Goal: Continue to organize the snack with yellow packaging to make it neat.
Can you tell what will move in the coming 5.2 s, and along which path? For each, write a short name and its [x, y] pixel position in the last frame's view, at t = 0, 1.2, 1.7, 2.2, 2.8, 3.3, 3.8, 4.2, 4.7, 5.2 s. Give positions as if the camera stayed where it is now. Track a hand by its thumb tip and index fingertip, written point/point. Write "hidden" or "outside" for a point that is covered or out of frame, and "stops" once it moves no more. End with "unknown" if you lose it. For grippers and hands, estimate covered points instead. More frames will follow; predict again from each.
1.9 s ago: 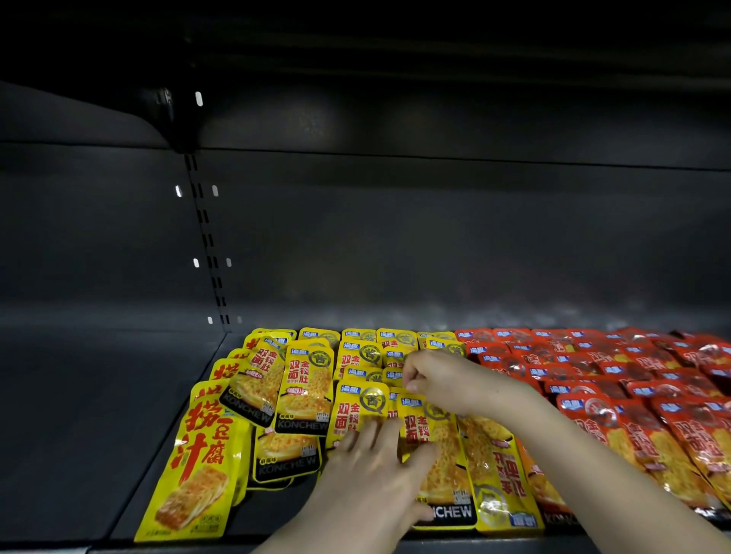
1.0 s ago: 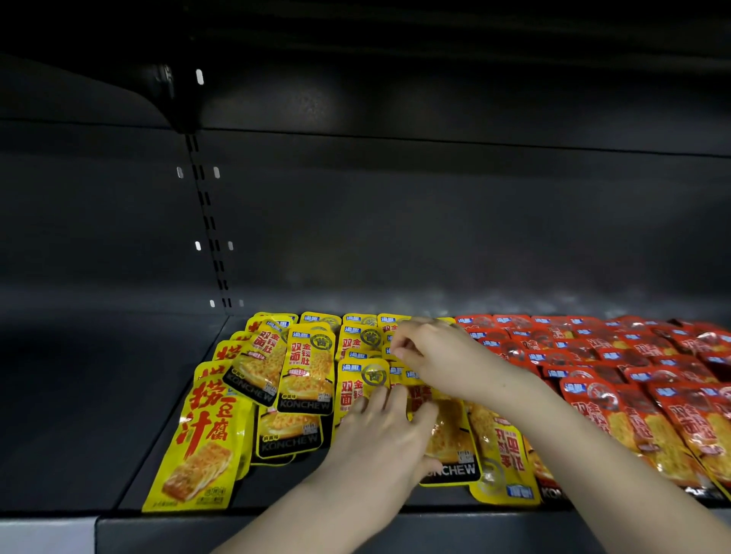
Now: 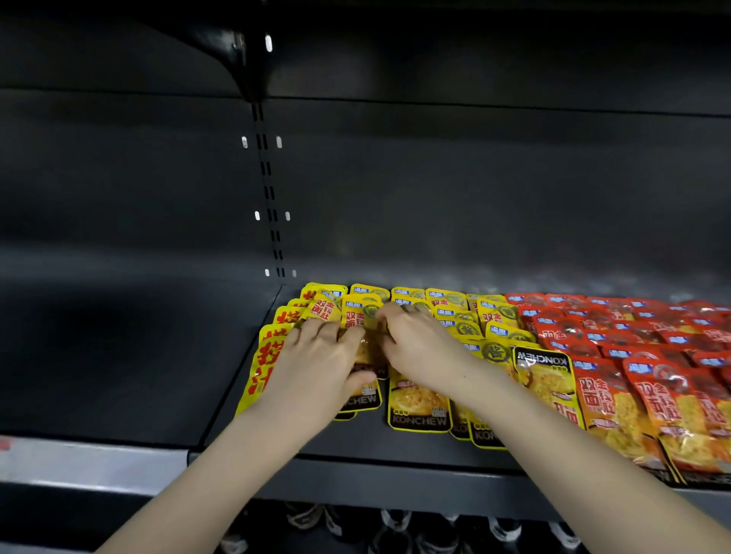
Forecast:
yellow KONCHEW snack packet: [363, 331] [413, 376] [423, 407] stops
yellow KONCHEW snack packet: [321, 312] [324, 325] [332, 326] [336, 313] [348, 333] [351, 320] [378, 301] [396, 289] [423, 267] [404, 265]
left hand: [375, 371]/[361, 324] [413, 363]/[388, 293] [431, 394]/[418, 333] [386, 321]/[384, 310] [343, 301]/[327, 281] [352, 289]/[347, 256] [349, 280]/[351, 259] [368, 291]/[369, 270] [352, 304]/[366, 281] [353, 306]/[365, 289]
right hand: [387, 334]/[381, 311] [430, 332]/[425, 313] [445, 355]/[432, 343] [429, 319]/[421, 321] [366, 305]/[370, 306] [369, 291]/[371, 286] [386, 272]/[386, 263] [408, 263]/[408, 264] [444, 248]/[448, 250] [423, 260]/[429, 252]

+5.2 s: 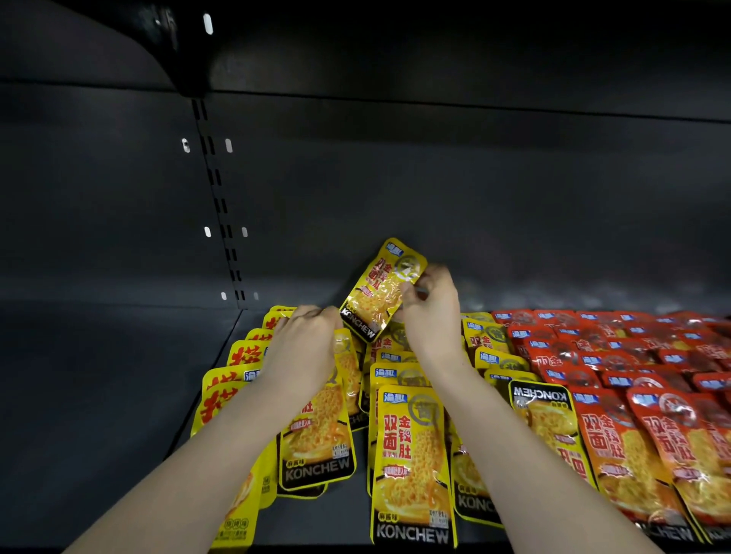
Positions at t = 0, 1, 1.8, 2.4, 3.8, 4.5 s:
yellow KONCHEW snack packet: [383, 289] [352, 362] [353, 369] [353, 378] stops
left hand: [325, 335]/[338, 313] [331, 325]/[339, 319] [339, 323]/[346, 308] [305, 317]/[322, 301] [320, 326]/[324, 321] [319, 309]/[329, 300]
right hand: [404, 280]/[410, 271] [369, 327]/[357, 291] [370, 332]/[353, 318] [380, 299]/[365, 287] [372, 312]/[359, 316] [362, 320]/[355, 314]

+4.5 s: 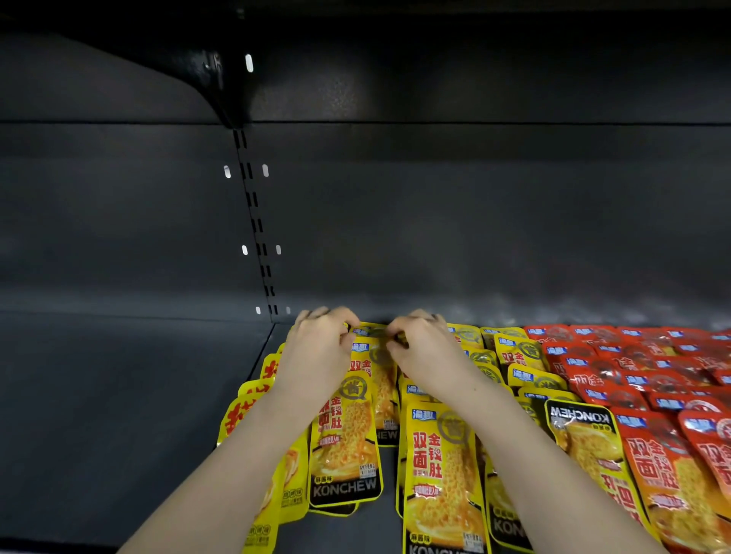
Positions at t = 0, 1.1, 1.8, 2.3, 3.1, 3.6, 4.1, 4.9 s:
yellow KONCHEW snack packet: [345, 439] [356, 425] [375, 418] [375, 418] [366, 431] [369, 429] hidden hidden
yellow KONCHEW snack packet: hidden [331, 444] [331, 444] [331, 444] [327, 434] [296, 356] [348, 415] [370, 464]
left hand: [349, 324]/[358, 315] [365, 350]/[368, 357] [360, 319]/[371, 328] [333, 363]/[343, 358] [320, 356]/[354, 341] [249, 313]/[270, 298] [323, 324]/[347, 320] [361, 373]/[355, 332]
right hand: [391, 335]/[383, 328] [370, 355]/[373, 356] [395, 343]/[392, 347] [384, 330]/[375, 337] [343, 398]/[347, 352] [341, 403]/[353, 342] [392, 327]/[379, 321] [382, 388]/[370, 373]

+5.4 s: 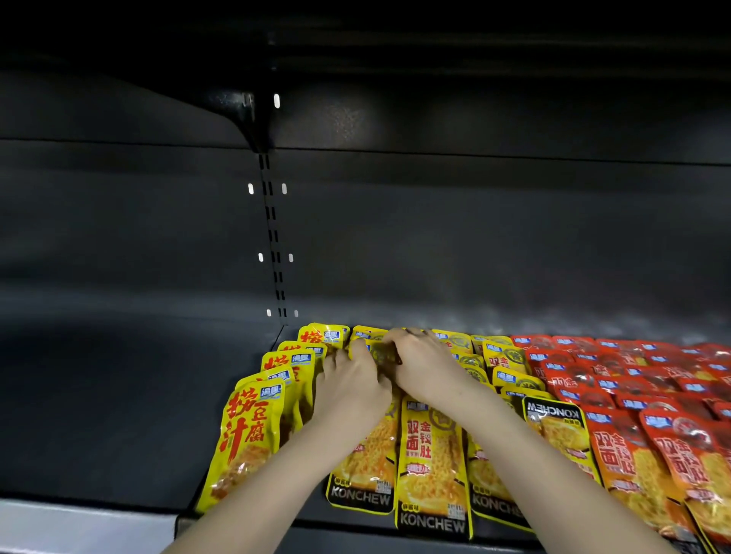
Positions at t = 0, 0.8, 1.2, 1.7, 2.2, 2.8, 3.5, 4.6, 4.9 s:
yellow tofu packet with red lettering: [244, 436] [244, 436] [244, 436] [244, 436] [244, 436] [244, 436] [247, 443] [279, 444] [276, 447]
yellow tofu packet with red lettering: [292, 377] [292, 377] [292, 377] [292, 377] [292, 377] [292, 377] [283, 415] [309, 412] [317, 419]
left hand: [378, 368]/[360, 341] [345, 350]/[355, 332] [355, 331]/[355, 332] [351, 341]/[360, 334] [382, 396]/[358, 372] [362, 366]/[359, 355] [273, 368]/[268, 346] [316, 374]/[306, 341] [312, 365]/[303, 338]
right hand: [389, 360]/[383, 339] [394, 348]/[380, 329] [388, 342]/[385, 331] [386, 342]/[381, 329] [378, 400]/[384, 381] [380, 382]/[382, 366] [319, 361]/[319, 350] [341, 341]/[343, 333] [340, 338]/[343, 327]

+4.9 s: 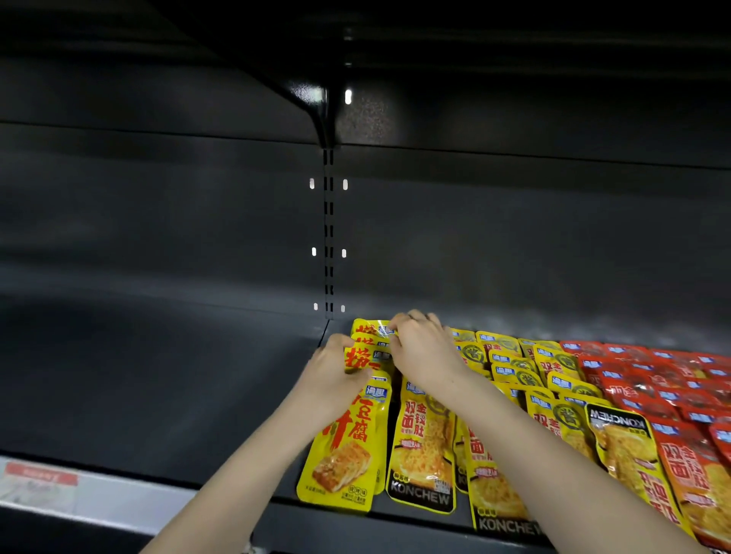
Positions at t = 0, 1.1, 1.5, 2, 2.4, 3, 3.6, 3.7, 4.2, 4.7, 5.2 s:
yellow tofu packet with red lettering: [382, 414] [373, 360] stops
left hand: [370, 360]/[358, 333] [369, 313]/[369, 291] [435, 352]/[435, 343] [405, 352]/[423, 349] [439, 342]/[447, 334] [542, 389]/[541, 376] [502, 376]/[512, 369] [502, 376]/[513, 375] [505, 357]/[512, 365] [580, 387]/[573, 376] [586, 402]/[578, 371]
right hand: [393, 335]/[393, 324] [460, 323]/[447, 316] [438, 391]/[445, 380] [429, 387]/[439, 375] [453, 374]/[454, 359] [558, 403]/[543, 392] [532, 411]/[516, 398] [533, 410]/[517, 395] [609, 371]/[591, 370] [589, 413]/[583, 406] [602, 394]/[582, 380]

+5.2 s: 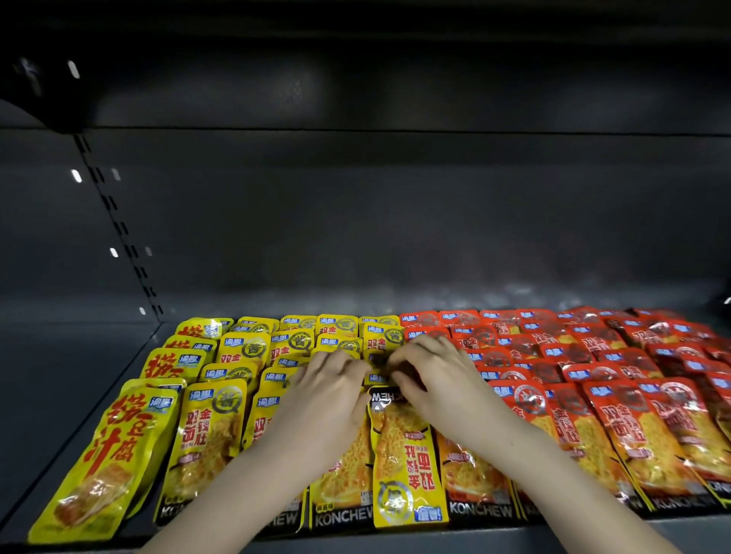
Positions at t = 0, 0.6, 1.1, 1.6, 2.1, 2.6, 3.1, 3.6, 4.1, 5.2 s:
left hand: [374, 379]/[377, 348] [361, 437]/[357, 405] [376, 335]/[373, 321] [359, 339]/[370, 338] [362, 337]/[365, 333] [371, 332]/[369, 315] [371, 324]/[371, 310] [366, 338]/[373, 349] [361, 329]/[365, 325] [378, 337]/[371, 339]
right hand: [391, 369]/[383, 357] [392, 355]/[383, 355] [379, 344]/[384, 339] [393, 347]/[374, 342] [401, 330]/[384, 327] [406, 340]/[404, 332] [397, 333]/[392, 329] [382, 343]/[389, 337] [402, 327]/[405, 325] [402, 320]/[399, 322]

